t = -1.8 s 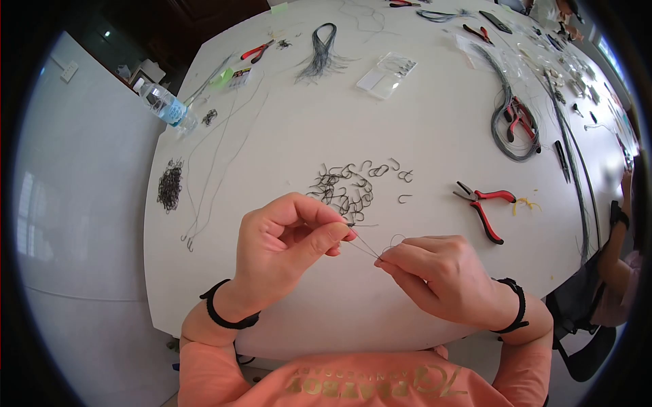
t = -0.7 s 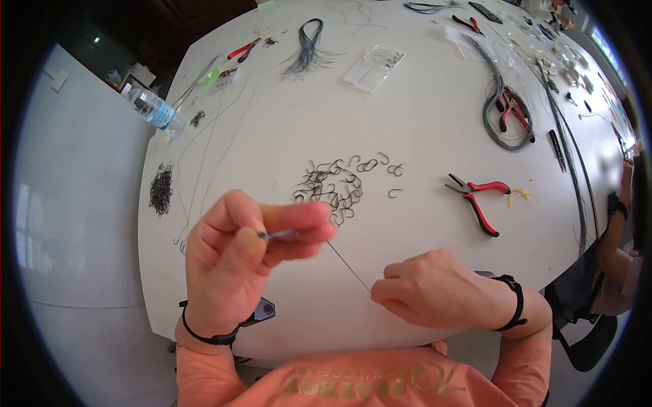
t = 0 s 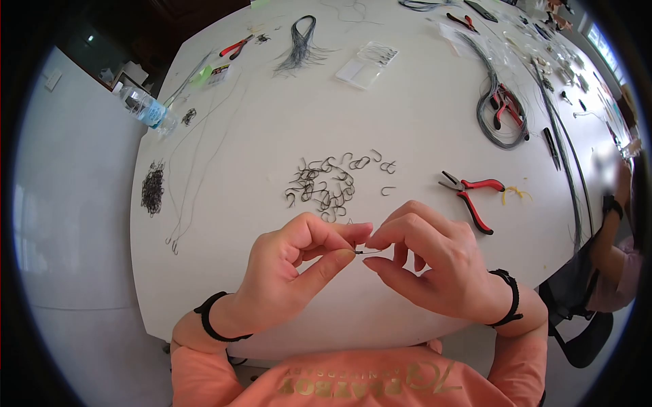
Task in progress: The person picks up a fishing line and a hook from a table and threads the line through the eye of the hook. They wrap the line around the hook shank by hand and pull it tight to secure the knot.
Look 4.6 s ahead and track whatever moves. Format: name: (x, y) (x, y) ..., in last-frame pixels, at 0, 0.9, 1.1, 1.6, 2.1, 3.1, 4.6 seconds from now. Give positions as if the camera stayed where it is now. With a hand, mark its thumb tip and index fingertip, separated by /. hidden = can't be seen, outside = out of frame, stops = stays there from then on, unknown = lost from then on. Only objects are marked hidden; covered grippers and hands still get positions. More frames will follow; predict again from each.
small black fishing hook: (358, 252) (367, 262) (365, 263) (357, 255) (351, 243) (341, 228) (321, 258)
thin gray fishing line: (373, 251) (377, 259) (384, 253) (409, 224) (443, 198) (415, 225) (399, 240)
left hand: (345, 254)/(343, 247) (353, 265)/(355, 260) (352, 264)/(352, 263) (346, 254)/(347, 257) (337, 242)/(341, 245) (330, 220)/(332, 232) (318, 244)/(312, 254)
right hand: (373, 259)/(381, 241) (392, 262)/(404, 267) (396, 258)/(408, 263) (452, 214)/(462, 219) (539, 147)/(546, 161) (495, 209)/(501, 186) (382, 337)/(362, 325)

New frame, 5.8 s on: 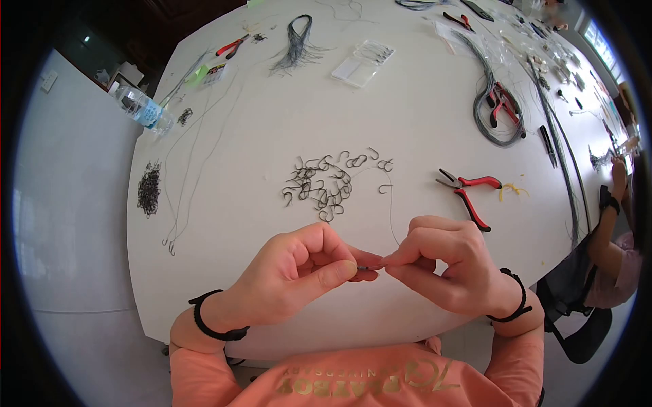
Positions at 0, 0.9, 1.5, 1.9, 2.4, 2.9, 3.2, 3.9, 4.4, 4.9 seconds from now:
small black fishing hook: (362, 269) (351, 245) (355, 257) (355, 255) (355, 260) (351, 254) (355, 250) (366, 265) (360, 260) (356, 261)
thin gray fishing line: (393, 234) (435, 235) (440, 232) (450, 229) (466, 233) (455, 226) (405, 231) (392, 262) (403, 255) (423, 243)
left hand: (347, 265)/(349, 266) (341, 240)/(336, 247) (347, 257)/(344, 257) (346, 255)/(341, 257) (347, 260)/(342, 262) (340, 251)/(337, 259) (342, 249)/(340, 255) (352, 265)/(349, 268) (346, 259)/(345, 265) (341, 258)/(337, 266)
right hand: (401, 269)/(401, 266) (466, 233)/(472, 232) (479, 227)/(484, 221) (504, 219)/(509, 212) (530, 216)/(537, 215) (514, 214)/(519, 208) (436, 271)/(435, 230) (409, 263)/(410, 263) (424, 256)/(423, 258) (451, 244)/(449, 241)

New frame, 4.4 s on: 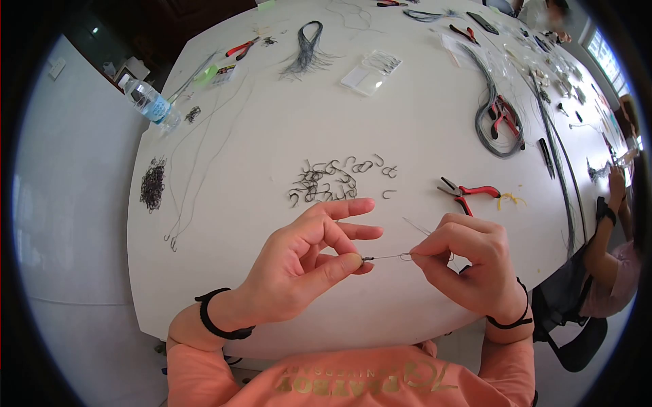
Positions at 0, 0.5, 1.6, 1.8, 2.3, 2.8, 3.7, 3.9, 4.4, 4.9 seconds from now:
small black fishing hook: (367, 258) (364, 259) (374, 262) (374, 265) (374, 269) (376, 269) (373, 266) (374, 268) (372, 256) (380, 265)
thin gray fishing line: (407, 255) (426, 243) (405, 202) (405, 202) (406, 203) (406, 203) (405, 203) (403, 203) (398, 202) (405, 201)
left hand: (354, 257)/(352, 262) (349, 255)/(346, 263) (360, 265)/(357, 262) (361, 267)/(360, 263) (367, 269)/(359, 265) (367, 269)/(361, 267) (361, 267)/(359, 268) stops
right hand: (427, 258)/(426, 258) (452, 246)/(451, 243) (386, 271)/(380, 258) (387, 270)/(383, 261) (384, 274)/(393, 271) (385, 275)/(395, 272) (396, 268)/(396, 267) (401, 268)/(400, 268) (397, 266)/(398, 246) (389, 267)/(393, 258)

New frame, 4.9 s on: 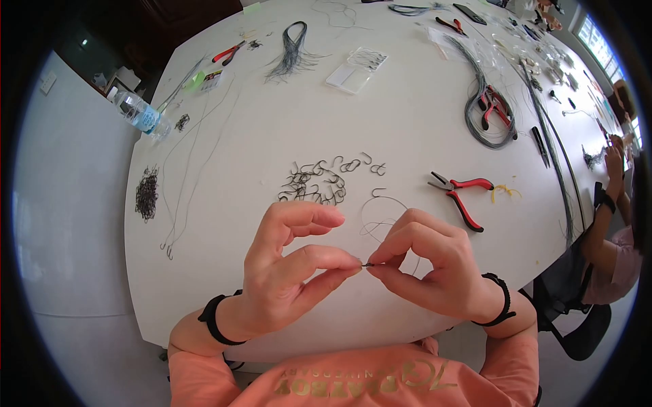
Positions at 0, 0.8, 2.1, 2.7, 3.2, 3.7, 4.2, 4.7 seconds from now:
left hand: (347, 267)/(349, 264) (344, 263)/(338, 258) (354, 269)/(349, 265) (345, 262)/(337, 254) (350, 271)/(347, 268) (347, 267)/(343, 257) (340, 269)/(344, 266) (343, 270)/(343, 270)
right hand: (377, 266)/(380, 258) (370, 271)/(374, 257) (375, 264)/(370, 262) (381, 262)/(377, 260) (380, 263)/(376, 262) (377, 264)/(376, 263) (379, 267)/(381, 262) (381, 273)/(384, 272)

